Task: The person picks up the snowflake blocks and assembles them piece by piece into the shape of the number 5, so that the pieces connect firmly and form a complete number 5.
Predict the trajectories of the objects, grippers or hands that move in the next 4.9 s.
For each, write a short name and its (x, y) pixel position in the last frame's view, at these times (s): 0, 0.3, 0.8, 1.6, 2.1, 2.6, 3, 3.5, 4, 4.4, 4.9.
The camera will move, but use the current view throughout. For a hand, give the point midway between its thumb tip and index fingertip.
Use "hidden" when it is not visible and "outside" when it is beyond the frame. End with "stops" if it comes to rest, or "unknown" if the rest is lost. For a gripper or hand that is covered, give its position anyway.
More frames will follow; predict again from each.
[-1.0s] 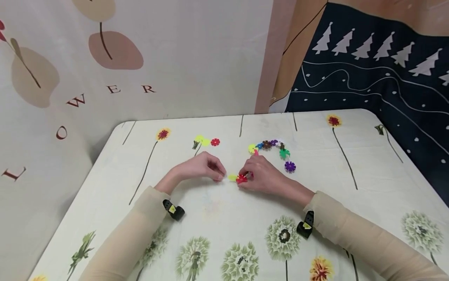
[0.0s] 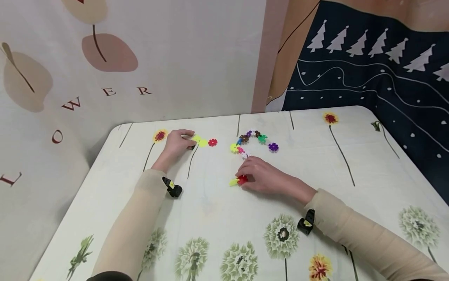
yellow snowflake block: (196, 139) (197, 140) (195, 147) (218, 175) (222, 179) (223, 179) (225, 179) stops
left hand: (188, 138) (190, 139) (187, 149) (211, 172) (214, 176) (216, 176) stops
right hand: (233, 183) (232, 183) (230, 184) (228, 182) (228, 179) stops

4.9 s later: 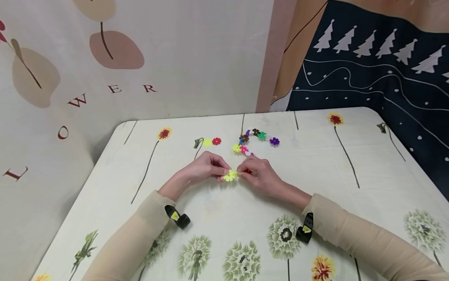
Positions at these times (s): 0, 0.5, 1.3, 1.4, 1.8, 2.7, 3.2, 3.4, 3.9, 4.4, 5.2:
yellow snowflake block: (207, 142) (207, 142) (207, 142) (207, 142) (207, 142) (207, 148) (211, 163) (214, 169) (224, 175) (229, 178) (230, 178)
left hand: (223, 173) (225, 171) (211, 163) (205, 157) (197, 141) (203, 148) (205, 162) (207, 167) (217, 174) (221, 176) (222, 178)
right hand: (232, 176) (234, 174) (235, 176) (234, 176) (229, 181) (228, 183) stops

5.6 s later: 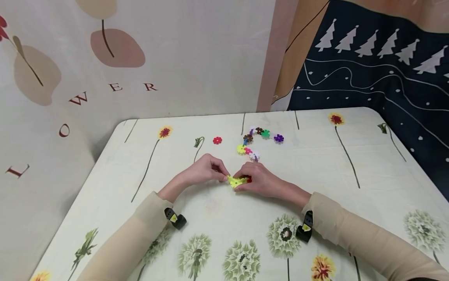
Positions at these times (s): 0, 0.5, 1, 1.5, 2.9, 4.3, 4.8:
coral red snowflake block: (217, 140) (217, 140) (217, 140) (218, 140) (215, 157) (223, 179) (225, 178)
left hand: (222, 179) (221, 178) (215, 151) (211, 138) (208, 155) (216, 177) (218, 176)

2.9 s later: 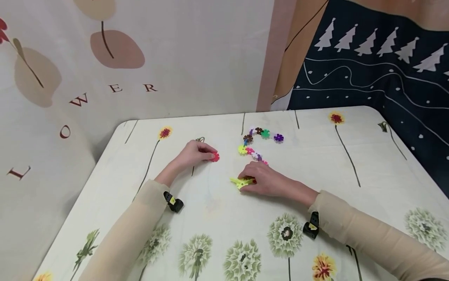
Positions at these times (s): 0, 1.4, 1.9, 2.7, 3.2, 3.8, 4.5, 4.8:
multicolored chain of snowflake blocks: (250, 151) (249, 152) (249, 151) (249, 150) (252, 151) (258, 149) stops
yellow snowflake block: (241, 184) (240, 187) (240, 185) (240, 186) (249, 185) (262, 182) stops
yellow snowflake block: (234, 181) (232, 181) (233, 181) (234, 181) (243, 181) (254, 180) stops
coral red snowflake block: (215, 157) (223, 179) (225, 178) (226, 179) (235, 180) (246, 179) stops
left hand: (209, 155) (217, 177) (218, 176) (219, 176) (218, 169) (227, 155) (243, 133) (244, 136)
right hand: (233, 187) (229, 185) (230, 183) (230, 183) (239, 183) (251, 181) (264, 176) (263, 177)

